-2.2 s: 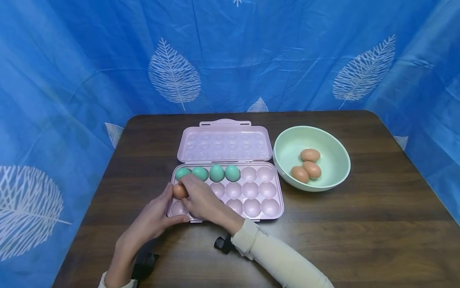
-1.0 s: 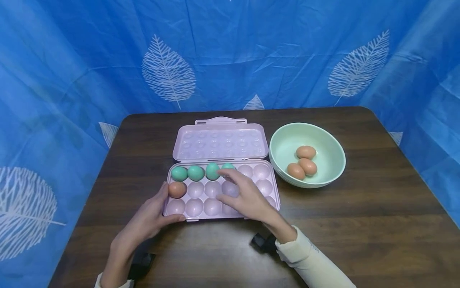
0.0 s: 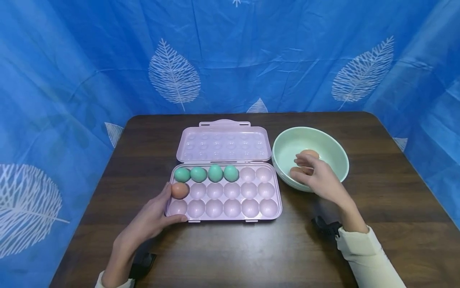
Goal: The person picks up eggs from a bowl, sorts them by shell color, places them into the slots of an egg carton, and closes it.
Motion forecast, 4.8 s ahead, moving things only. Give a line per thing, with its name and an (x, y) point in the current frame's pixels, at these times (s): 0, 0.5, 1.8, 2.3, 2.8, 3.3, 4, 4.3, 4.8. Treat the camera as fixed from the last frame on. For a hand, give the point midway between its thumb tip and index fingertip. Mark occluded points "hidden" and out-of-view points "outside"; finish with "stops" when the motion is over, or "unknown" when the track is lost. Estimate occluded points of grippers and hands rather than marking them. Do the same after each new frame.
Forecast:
brown egg: (296, 173) (296, 173) (298, 158) (282, 162) (250, 174) (221, 182) (200, 186) stops
right hand: (294, 166) (297, 170) (299, 158) (281, 162) (248, 176) (219, 184) (197, 187) stops

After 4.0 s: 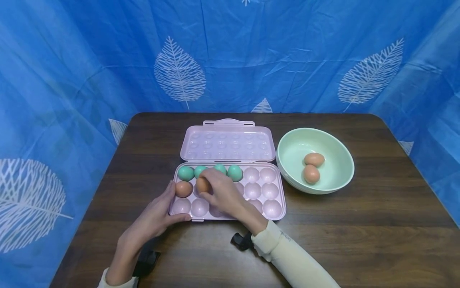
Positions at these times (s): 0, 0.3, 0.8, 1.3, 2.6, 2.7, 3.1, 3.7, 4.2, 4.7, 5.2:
brown egg: (311, 174) (311, 174) (311, 174) (311, 174) hidden hidden (311, 173) (311, 170) (314, 163) (289, 160) (229, 187)
right hand: (200, 186) (200, 192) (199, 189) (211, 180) (299, 166) (301, 166) (312, 172) (312, 170) (316, 160) (290, 160) (229, 189)

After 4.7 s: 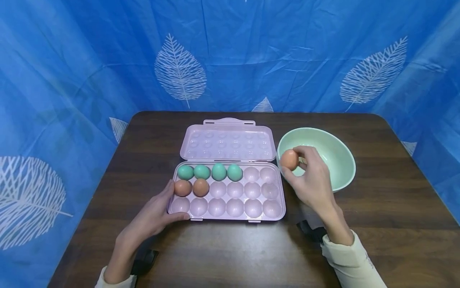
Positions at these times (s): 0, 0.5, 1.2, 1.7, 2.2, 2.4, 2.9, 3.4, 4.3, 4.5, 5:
brown egg: (289, 160) (228, 186) (216, 188) stops
brown egg: (315, 158) (315, 158) (315, 158) (315, 158) (315, 158) (315, 158) (315, 158) (315, 158) (295, 169) (296, 167) (296, 161)
right hand: (290, 160) (229, 188) (215, 190) (214, 190) (214, 190) (217, 188) (258, 162) (291, 159) (297, 166) (299, 165) (300, 160)

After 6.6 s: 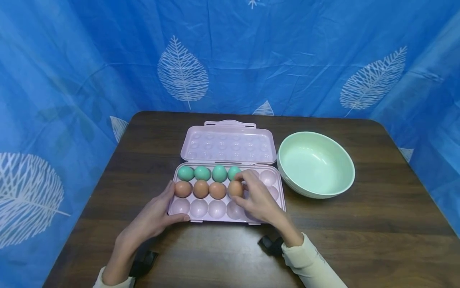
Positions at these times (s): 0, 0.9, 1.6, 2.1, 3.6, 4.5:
pink plastic egg carton with hinged lid: (229, 170) (229, 170) (229, 170) (229, 170) (222, 185) (225, 188)
left hand: (184, 198) (185, 197) (184, 198) (184, 197) (187, 200) (203, 205)
right hand: (234, 191) (234, 191) (249, 130) (258, 127) (255, 195) (246, 207)

